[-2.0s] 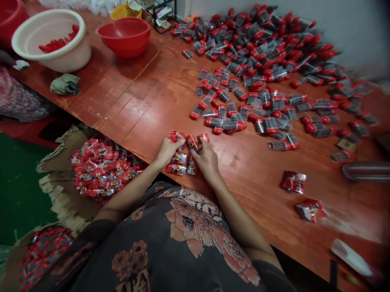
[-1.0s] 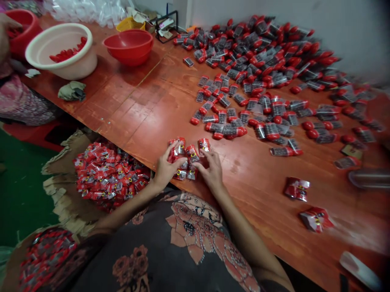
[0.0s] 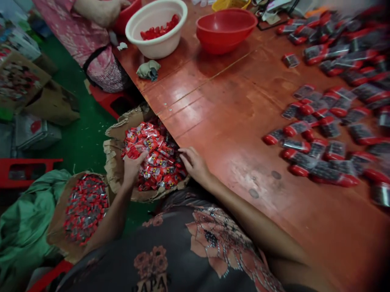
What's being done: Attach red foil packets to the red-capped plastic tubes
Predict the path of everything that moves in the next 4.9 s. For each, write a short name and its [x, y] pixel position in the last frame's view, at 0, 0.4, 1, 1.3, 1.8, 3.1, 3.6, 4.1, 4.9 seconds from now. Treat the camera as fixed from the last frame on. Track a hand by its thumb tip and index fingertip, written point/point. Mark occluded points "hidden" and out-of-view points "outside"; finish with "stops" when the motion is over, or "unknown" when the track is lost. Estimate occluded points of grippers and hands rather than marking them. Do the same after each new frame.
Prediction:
stack of red foil packets: [134, 153] [267, 186] [293, 195] [289, 180] [289, 177] [318, 190] [317, 193] [330, 200] [331, 203]
red-capped plastic tube: [337, 172] [337, 172] [337, 172] [337, 172] [373, 187] [367, 238] [363, 238] [334, 223] [335, 217]
left hand: [150, 151]/[145, 147] [295, 182]/[284, 178] [325, 209]/[312, 195] [313, 182]/[301, 180] [316, 168]/[308, 172] [361, 196]/[335, 191] [366, 200]/[336, 195] [377, 216]/[342, 205] [369, 237]/[350, 218]
right hand: [179, 157]/[173, 152] [276, 187]/[275, 185] [339, 203]/[331, 201] [356, 186]/[336, 182] outside/[379, 186] outside/[364, 228] [385, 244]/[373, 222] [345, 231]/[348, 229] [349, 239]/[347, 230]

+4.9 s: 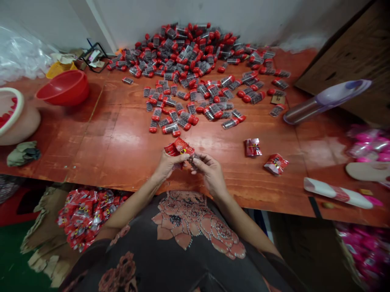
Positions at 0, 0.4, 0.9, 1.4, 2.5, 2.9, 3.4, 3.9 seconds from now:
stack of red foil packets: [174, 152] [173, 151] [172, 154] [157, 154] [168, 153] [173, 154] [173, 150] [175, 150]
red-capped plastic tube: [188, 153] [187, 153] [186, 155] [172, 151] hidden hidden hidden hidden
red-capped plastic tube: [169, 128] [169, 128] [169, 128] [169, 128] [192, 148] [189, 154] stops
left hand: [190, 155]/[187, 150] [190, 153]/[187, 152] [185, 154]/[182, 152] [164, 149]/[161, 142] [170, 140]/[171, 143] [175, 139]/[176, 144] [189, 150]/[186, 148] [192, 154]/[186, 145]
right hand: [192, 160]/[193, 155] [191, 161]/[191, 149] [188, 159]/[189, 156] [171, 153]/[170, 145] [195, 150]/[193, 141] [191, 158]/[190, 148] [195, 158]/[193, 149] [195, 159]/[192, 151]

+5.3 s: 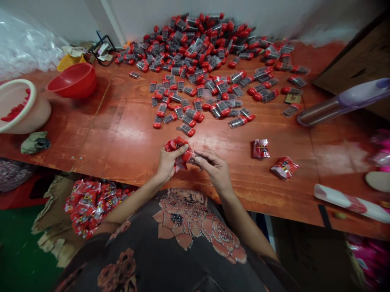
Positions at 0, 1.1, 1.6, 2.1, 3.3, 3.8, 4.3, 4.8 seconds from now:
stack of red foil packets: [176, 152] [179, 155] [180, 155] [176, 153] [175, 153] [175, 153] [174, 159] [160, 164]
left hand: [188, 144]/[184, 145] [191, 153]/[187, 151] [196, 156]/[192, 155] [191, 154]/[188, 154] [187, 154]/[182, 152] [192, 158]/[186, 157] [186, 159]/[182, 155] [166, 152]/[165, 155]
right hand: [197, 158]/[194, 151] [198, 162]/[192, 154] [202, 159]/[202, 151] [196, 160]/[199, 154] [191, 165]/[190, 154] [190, 163]/[193, 153] [191, 161]/[192, 160] [192, 155]/[193, 159]

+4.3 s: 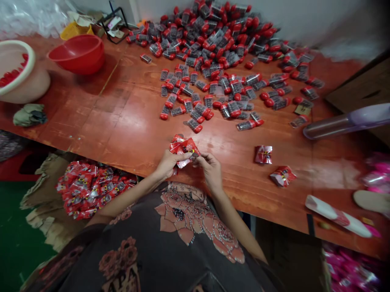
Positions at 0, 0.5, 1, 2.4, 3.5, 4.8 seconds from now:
stack of red foil packets: [180, 152] [164, 155] [169, 150] [176, 146] [182, 146] [184, 145]
red-capped plastic tube: [193, 151] [193, 150] [181, 143] hidden [176, 133] [176, 133]
red-capped plastic tube: [194, 125] [194, 125] [194, 125] [198, 157] [200, 152] [201, 153]
left hand: [192, 154]/[188, 149] [171, 144]/[170, 147] [180, 148]/[177, 145] [185, 136]/[183, 137] [197, 143]/[191, 143] [201, 150]/[192, 147]
right hand: [197, 157]/[197, 155] [196, 151]/[197, 155] [181, 146]/[181, 139] [200, 160]/[194, 154] [206, 159]/[204, 150] [207, 158]/[205, 150]

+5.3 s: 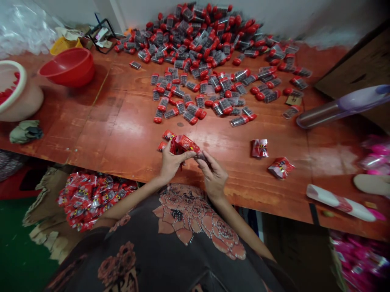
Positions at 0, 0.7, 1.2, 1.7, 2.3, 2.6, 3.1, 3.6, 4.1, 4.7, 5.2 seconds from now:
stack of red foil packets: [178, 148] [181, 149] [182, 150] [183, 152] [179, 153] [165, 152] [170, 149] [173, 148] [170, 147] [172, 147] [174, 148]
red-capped plastic tube: [194, 149] [193, 149] [196, 147] [193, 150] [191, 154] [186, 140] hidden hidden hidden hidden hidden
red-capped plastic tube: [190, 118] [190, 118] [190, 118] [190, 118] [190, 118] [190, 118] [190, 118] [190, 118] [189, 118] [197, 150] [193, 149]
left hand: [196, 152]/[185, 147] [198, 154]/[187, 147] [199, 157]/[192, 153] [200, 157]/[192, 154] [192, 155]/[186, 153] [168, 147]/[168, 138] [179, 143]/[176, 140] [182, 145]/[179, 142] [177, 136]/[175, 137] [179, 134]/[177, 136] [183, 138]/[178, 139]
right hand: [199, 162]/[200, 152] [198, 161]/[198, 152] [197, 161]/[200, 147] [195, 162]/[198, 150] [195, 158]/[194, 153] [188, 143]/[187, 140] [180, 147]/[181, 139] [183, 143]/[183, 132] [190, 124]/[183, 119] [198, 151]/[195, 149] [197, 152]/[194, 148]

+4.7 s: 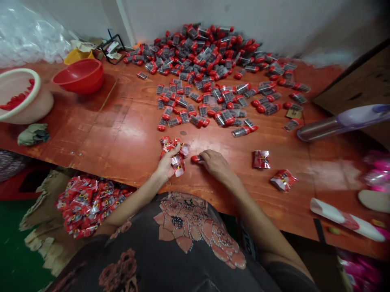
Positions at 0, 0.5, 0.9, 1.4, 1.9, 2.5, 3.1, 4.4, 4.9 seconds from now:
stack of red foil packets: [175, 156] [178, 156] [178, 157] [180, 159] [181, 159] [181, 159] [181, 160] [182, 182] [186, 181]
red-capped plastic tube: [199, 159] [195, 158] [196, 161] [198, 163] [197, 160] [197, 161] [198, 162] [209, 159] [191, 162]
left hand: [182, 143]/[180, 145] [187, 148]/[182, 148] [188, 149]/[183, 150] [195, 156]/[189, 153] [196, 161]/[190, 155] [196, 158]/[190, 154] [198, 161]/[190, 155] [178, 170]/[191, 178] [184, 190]/[198, 183]
right hand: [200, 160]/[198, 158] [200, 161]/[197, 158] [200, 163]/[196, 158] [201, 164]/[197, 159] [201, 163]/[198, 158] [199, 170]/[200, 158] [198, 170]/[201, 159] [210, 171]/[213, 164] [196, 172]/[199, 164]

